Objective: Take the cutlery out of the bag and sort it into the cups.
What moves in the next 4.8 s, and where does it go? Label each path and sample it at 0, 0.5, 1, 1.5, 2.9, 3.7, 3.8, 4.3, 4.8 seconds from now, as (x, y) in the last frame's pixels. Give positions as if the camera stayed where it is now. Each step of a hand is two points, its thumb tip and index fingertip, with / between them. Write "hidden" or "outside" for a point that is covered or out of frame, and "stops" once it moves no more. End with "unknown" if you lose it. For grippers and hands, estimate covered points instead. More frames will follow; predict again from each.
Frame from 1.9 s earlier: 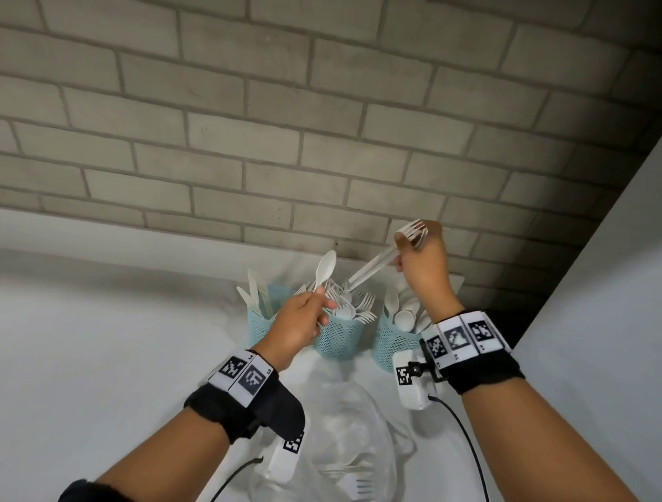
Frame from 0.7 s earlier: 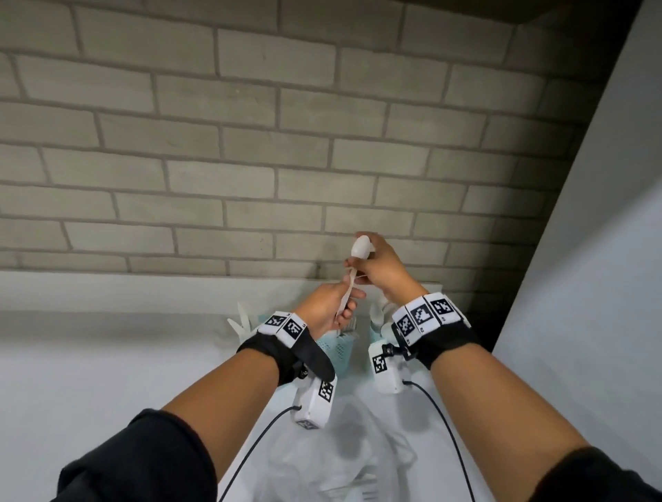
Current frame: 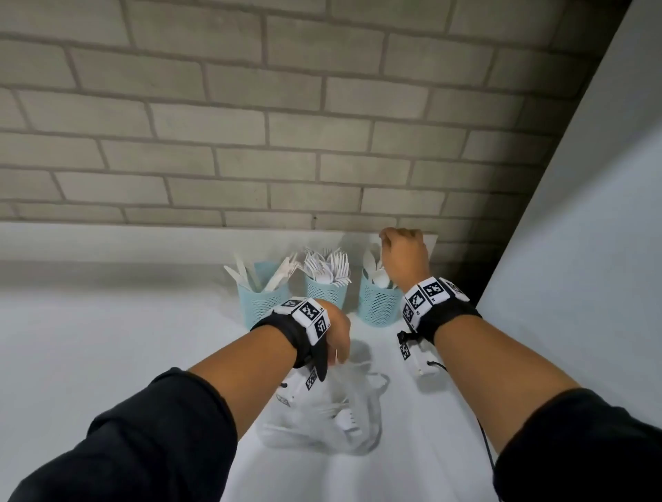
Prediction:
clear plastic bag: (333, 412) (340, 416) (349, 415) (343, 398) (342, 390) stops
white plastic fork: hidden hidden (340, 406) (328, 375) (325, 318) (289, 285) (279, 284) (247, 283) (261, 287)
pair of white plastic knives: hidden hidden hidden hidden (329, 336) (313, 273) (312, 250) (271, 259) hidden
left hand: (341, 359)/(328, 362) (338, 400)/(325, 394) (340, 418)/(326, 405) (328, 391)/(319, 386) (340, 327)/(342, 322) (302, 283)/(312, 283) (291, 277)/(300, 277) (259, 275)/(267, 276) (261, 280)/(278, 281)
right hand: (387, 239)/(384, 238) (351, 336)/(345, 346) (364, 386)/(344, 362) (381, 369)/(347, 346) (336, 312)/(339, 301) (315, 247)/(325, 239) (315, 223)/(328, 214) (267, 238)/(272, 235) (274, 235)/(265, 234)

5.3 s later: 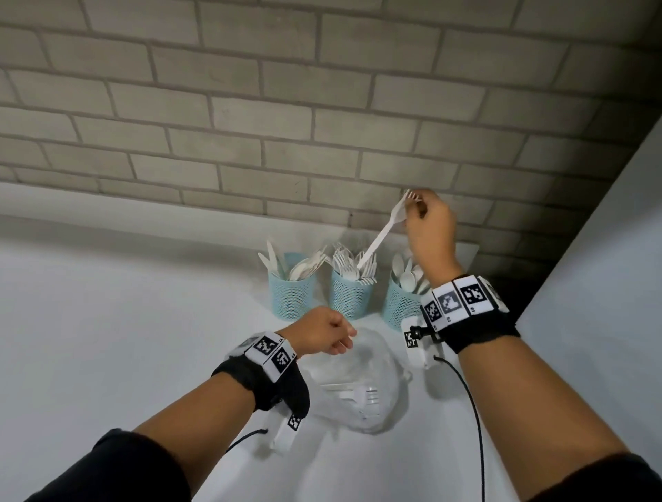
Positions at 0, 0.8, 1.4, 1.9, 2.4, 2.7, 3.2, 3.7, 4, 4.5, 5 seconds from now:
clear plastic bag: (354, 383) (354, 383) (348, 387) (355, 386) (350, 393) (354, 398) (352, 391) (347, 382) stops
white plastic fork: (385, 230) (362, 260) hidden hidden hidden hidden hidden hidden hidden hidden hidden
white plastic fork: (354, 395) (350, 398) (351, 396) (357, 389) (356, 383) (359, 385) (354, 354) (365, 323) (401, 265) (368, 262) hidden
pair of white plastic knives: hidden hidden hidden (346, 385) (345, 374) (348, 372) (340, 341) (341, 318) (331, 314) (328, 293) (331, 301)
left hand: (350, 326)/(356, 333) (354, 423)/(343, 389) (345, 406)/(335, 386) (343, 404)/(336, 390) (342, 392)/(334, 392) (342, 390)/(339, 393) (348, 354)/(353, 353) (355, 321)/(362, 323) (344, 308)/(351, 311) (333, 289)/(348, 290) (337, 302)/(348, 297)
right hand: (412, 200)/(405, 197) (362, 269)/(358, 253) (373, 374)/(360, 360) (390, 385)/(372, 354) (393, 396)/(376, 363) (397, 399)/(378, 370) (381, 372)/(373, 334) (375, 306)/(377, 289) (416, 253)/(423, 228) (381, 244)/(375, 238) (361, 256)/(364, 238)

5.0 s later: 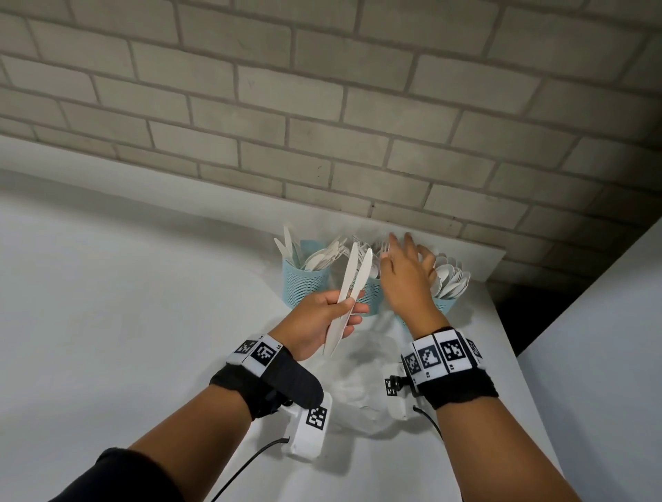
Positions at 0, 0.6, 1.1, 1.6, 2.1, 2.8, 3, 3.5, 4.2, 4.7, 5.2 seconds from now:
clear plastic bag: (362, 385) (362, 385) (362, 385) (362, 385) (362, 385) (360, 396) (360, 397) (361, 395) (358, 395) (375, 391) (375, 391)
pair of white plastic knives: (348, 297) (351, 294) (377, 225) (312, 245) hidden hidden hidden hidden hidden hidden hidden
white plastic spoon: hidden hidden hidden hidden hidden (354, 400) (358, 395) (355, 387) (358, 363) (358, 328) (373, 332)
white plastic fork: hidden hidden hidden hidden hidden hidden hidden (352, 394) (353, 367) (345, 329) (360, 329)
left hand: (354, 299)/(365, 294) (354, 295)/(366, 294) (341, 306)/(353, 312) (349, 393)/(347, 382) (345, 412)/(345, 389) (342, 408)/(342, 391) (347, 408)/(342, 385) (349, 394)/(329, 394) (350, 386)/(362, 377) (363, 329)/(370, 324) (374, 327)/(385, 332)
right hand: (383, 252)/(387, 233) (357, 268)/(360, 248) (389, 199)/(402, 186) (318, 224)/(320, 229) (328, 241)/(322, 234) (394, 412)/(381, 369) (408, 411)/(382, 366) (413, 407)/(382, 369) (423, 408)/(390, 373) (384, 304)/(392, 277) (371, 310)/(369, 273)

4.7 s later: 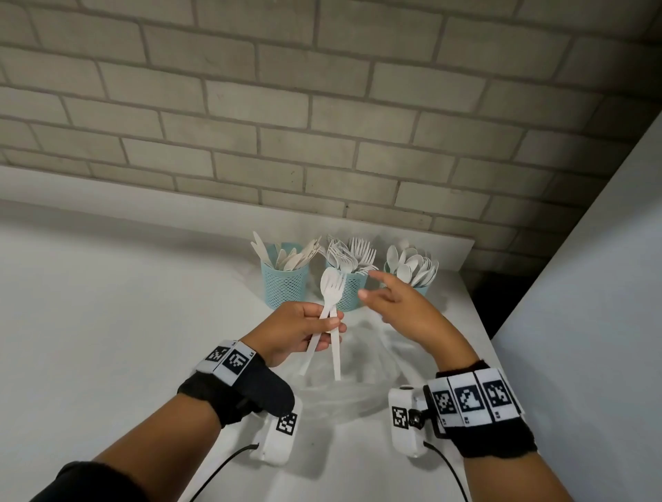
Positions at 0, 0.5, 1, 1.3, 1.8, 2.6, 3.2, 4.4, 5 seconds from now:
clear plastic bag: (350, 378) (350, 378) (350, 378) (350, 378) (350, 378) (350, 378) (346, 377) (321, 379) (320, 372)
white plastic spoon: (334, 319) (347, 321) (384, 282) (432, 234) (403, 260) hidden hidden hidden hidden
white plastic fork: (322, 321) (335, 320) (362, 297) (357, 295) (348, 294) (373, 251) (351, 254) hidden hidden
left hand: (338, 319)/(345, 315) (348, 316)/(359, 320) (367, 298)/(379, 299) (358, 288)/(373, 297) (349, 291)/(365, 294) (346, 312)/(355, 316) (336, 390)/(333, 372) (305, 386)/(308, 354) (286, 392)/(293, 332)
right hand: (355, 293)/(363, 269) (345, 301)/(341, 266) (377, 256)/(371, 253) (449, 206)/(448, 202) (406, 255)/(401, 247) (402, 222)/(394, 214) (355, 263)/(346, 239) (337, 384)/(331, 359) (353, 384)/(352, 382)

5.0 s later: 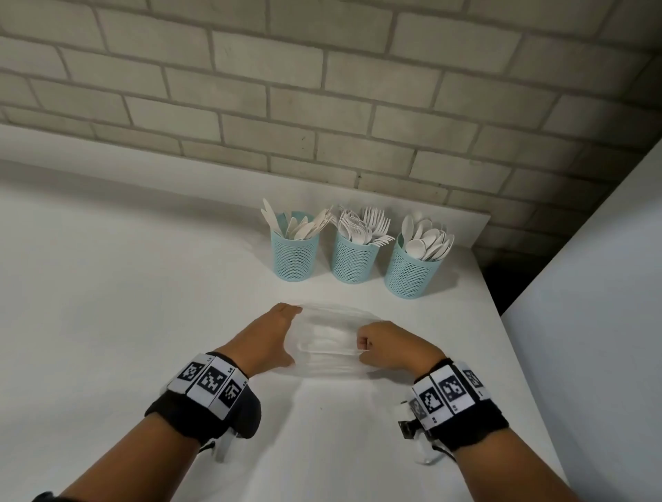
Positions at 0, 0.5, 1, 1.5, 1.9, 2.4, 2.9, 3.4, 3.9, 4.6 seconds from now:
clear plastic bag: (329, 342) (342, 344) (341, 339) (299, 332) stops
white plastic knife: (333, 350) (348, 321) (351, 265) (309, 203) (301, 221) hidden hidden hidden hidden hidden
bunch of white plastic knives: (296, 225) (296, 225) (296, 225) (296, 225) (296, 225) (296, 225) (283, 208) (297, 209) (284, 212) (293, 202)
left hand: (296, 359)/(302, 301) (310, 352)/(306, 311) (304, 345)/(301, 310) (294, 278)/(269, 242) (302, 259)/(279, 217) (304, 266)/(305, 224) (309, 252)/(297, 230) (310, 261)/(294, 227) (311, 257)/(300, 230) (314, 253)/(296, 226)
right hand: (362, 354)/(360, 352) (362, 303)/(360, 303) (356, 254)/(355, 246) (316, 190)/(314, 201) (302, 205)/(303, 210) (276, 245)/(325, 222) (256, 219)/(312, 177) (283, 192)/(291, 190) (266, 213)/(304, 182) (273, 200)/(318, 172)

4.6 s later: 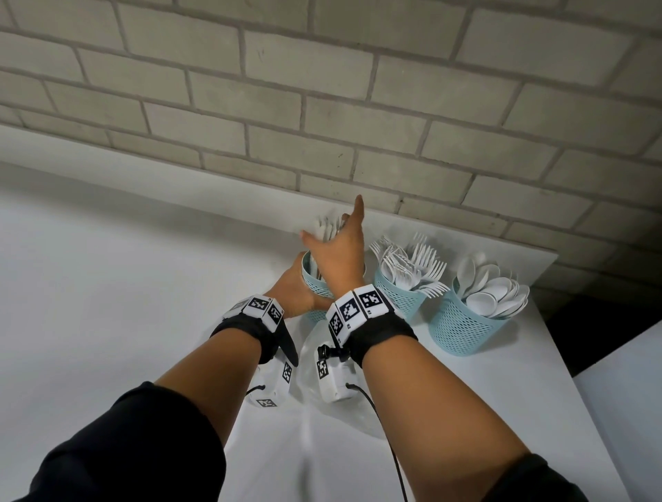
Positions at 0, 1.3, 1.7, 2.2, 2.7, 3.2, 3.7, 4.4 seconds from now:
bunch of white plastic knives: (327, 234) (314, 248) stops
bunch of white plastic forks: (410, 266) (410, 266) (410, 266) (405, 264) (414, 251) (390, 267) (391, 259) (405, 273)
left hand: (351, 298)/(326, 257) (401, 310)/(382, 317) (435, 310)/(383, 257) (416, 294)/(391, 265) (412, 307)/(387, 260) (413, 307)/(386, 259) (413, 309)/(387, 263) (419, 312)/(391, 270)
right hand: (304, 230)/(358, 199) (418, 282)/(427, 297) (432, 282)/(429, 286) (370, 274)/(452, 236) (385, 252)/(422, 216) (382, 236)/(384, 235) (371, 260)/(381, 247) (383, 244)/(392, 237)

